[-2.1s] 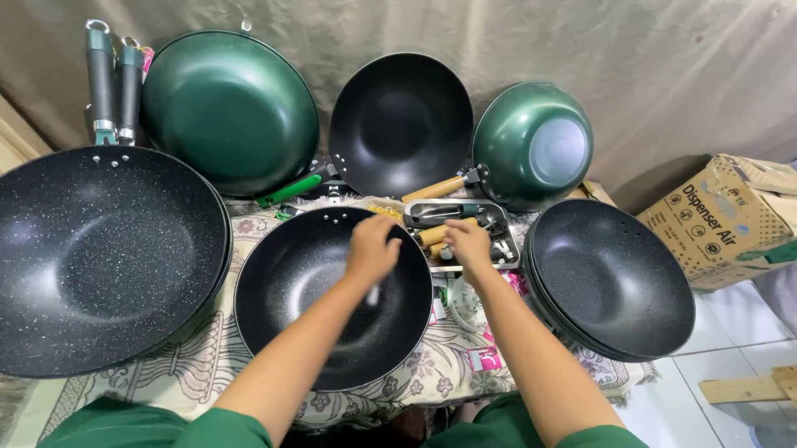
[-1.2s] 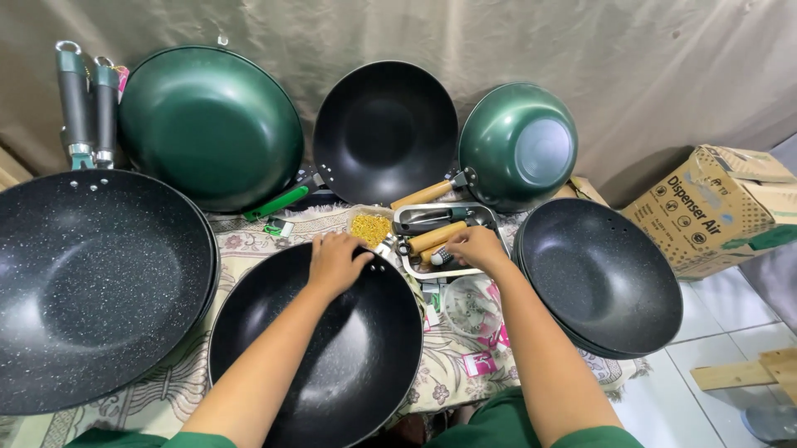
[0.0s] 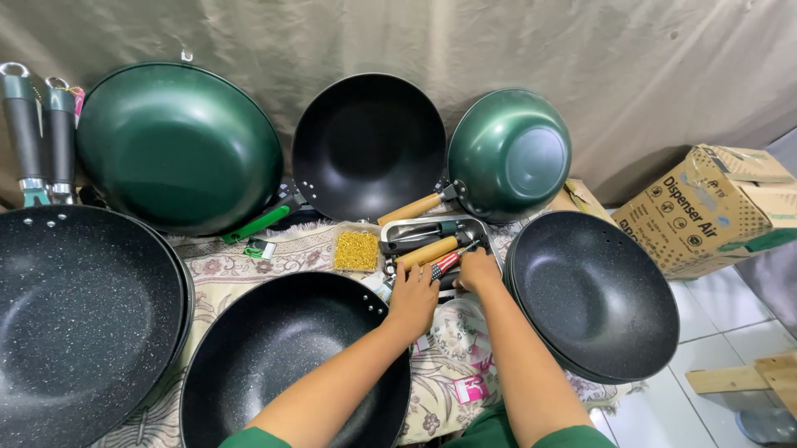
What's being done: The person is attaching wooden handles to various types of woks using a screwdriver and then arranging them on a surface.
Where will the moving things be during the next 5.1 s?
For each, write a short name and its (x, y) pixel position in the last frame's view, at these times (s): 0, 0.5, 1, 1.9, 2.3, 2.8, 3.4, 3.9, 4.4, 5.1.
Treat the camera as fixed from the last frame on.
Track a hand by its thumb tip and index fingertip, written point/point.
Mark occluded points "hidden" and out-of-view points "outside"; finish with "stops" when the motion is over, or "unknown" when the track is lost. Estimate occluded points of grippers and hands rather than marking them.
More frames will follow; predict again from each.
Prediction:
black speckled wok: (296, 373) (296, 373) (296, 373) (296, 373) (296, 373) (296, 373) (302, 379) (290, 412) stops
black handle grip: (450, 280) (447, 283) (443, 285) (392, 278) (389, 269) (385, 264) (425, 235) (414, 247) (411, 255) (408, 264)
left hand: (430, 299)/(434, 282) (429, 302)/(433, 284) (422, 306)/(428, 281) (388, 286)/(383, 253) (394, 286)/(376, 254) (395, 274)/(369, 243) (379, 304)/(370, 280) (372, 324)/(360, 306) (390, 307)/(375, 300) (391, 306)/(376, 298)
right hand: (460, 276)/(466, 265) (455, 283)/(463, 270) (446, 284)/(463, 271) (383, 293)/(381, 269) (395, 276)/(394, 248) (393, 294)/(389, 263) (422, 238)/(450, 198) (416, 246)/(433, 213) (402, 252)/(438, 224) (400, 262)/(434, 231)

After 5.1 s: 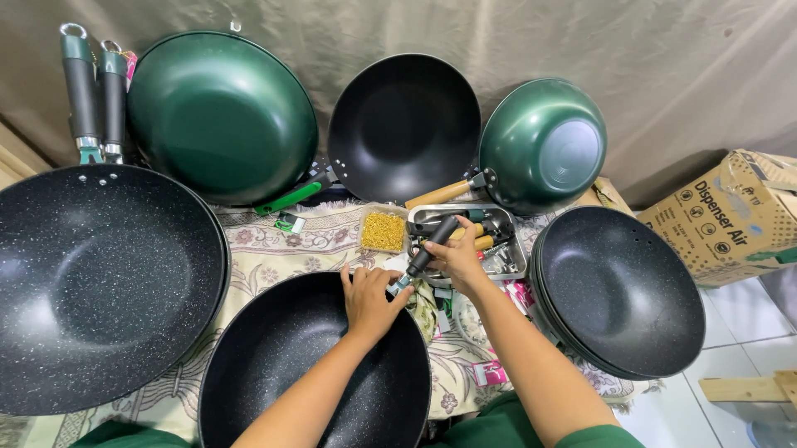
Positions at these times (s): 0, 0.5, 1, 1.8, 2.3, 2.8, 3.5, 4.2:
black speckled wok: (315, 376) (315, 375) (316, 374) (316, 337) stops
green end cap with ring bolt: (474, 215) (474, 215) (474, 215) (473, 213) (469, 212) (467, 211) (458, 207) (474, 237)
left hand: (412, 286)/(398, 277) (412, 285)/(397, 278) (415, 285)/(395, 267) (445, 235)/(439, 221) (451, 227)/(453, 220) (459, 223)/(449, 219) (450, 222)/(448, 207) (469, 254)/(461, 245)
right hand: (423, 244)/(458, 217) (418, 247)/(450, 224) (412, 247)/(447, 228) (485, 224)/(486, 217) (491, 220)/(479, 209) (480, 218)/(479, 216) (465, 198)/(468, 193) (482, 216)/(462, 214)

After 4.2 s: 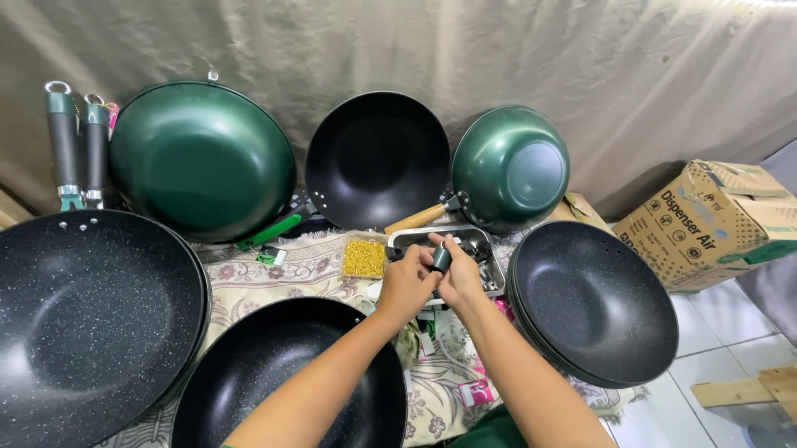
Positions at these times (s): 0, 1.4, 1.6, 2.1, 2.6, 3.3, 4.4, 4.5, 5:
green end cap with ring bolt: (441, 258) (484, 248) (465, 250) (455, 252) (433, 263) stops
left hand: (437, 274)/(428, 266) (398, 314)/(381, 312) (398, 314)/(381, 314) (398, 316)/(384, 313) (397, 317)/(382, 317) stops
right hand: (450, 236)/(432, 236) (497, 243)/(496, 234) (476, 239)/(474, 237) (471, 238)/(464, 234) (443, 246)/(434, 242) (442, 246)/(436, 240) (449, 246)/(441, 251) stops

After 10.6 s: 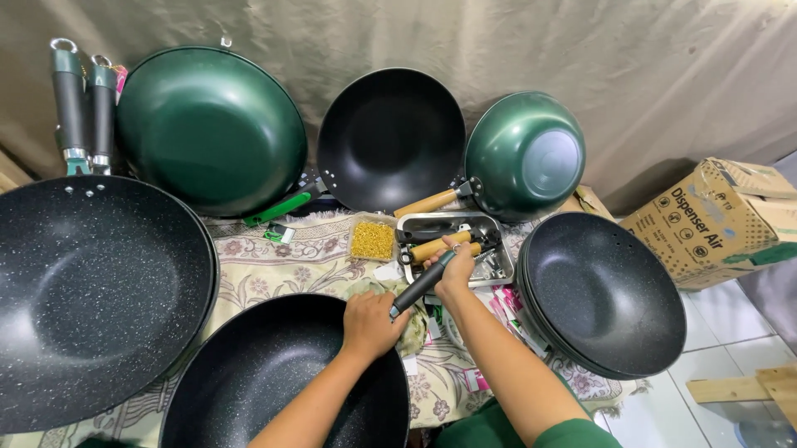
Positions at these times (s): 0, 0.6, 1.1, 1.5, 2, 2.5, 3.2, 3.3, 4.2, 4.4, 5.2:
black speckled wok: (285, 391) (285, 408) (285, 406) (286, 408) (286, 408) (286, 411) stops
right hand: (465, 242)/(443, 238) (469, 251)/(456, 243) (453, 253)/(452, 247) (455, 251)/(454, 249) (458, 250)/(455, 252) (454, 251)/(456, 248) (448, 253)/(453, 251) (450, 251)/(454, 254) (456, 253)/(451, 250) (450, 252)/(453, 243) (465, 257)/(453, 250)

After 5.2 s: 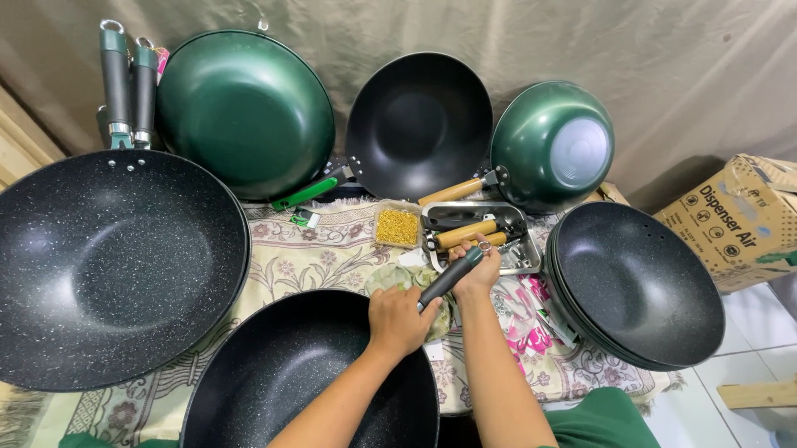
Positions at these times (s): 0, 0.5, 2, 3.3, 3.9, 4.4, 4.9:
right hand: (492, 245)/(480, 237) (485, 236)/(480, 237) (480, 240)/(481, 236) (493, 243)/(481, 238) (487, 240)/(479, 240) (488, 240)/(477, 237) (477, 234)/(474, 233)

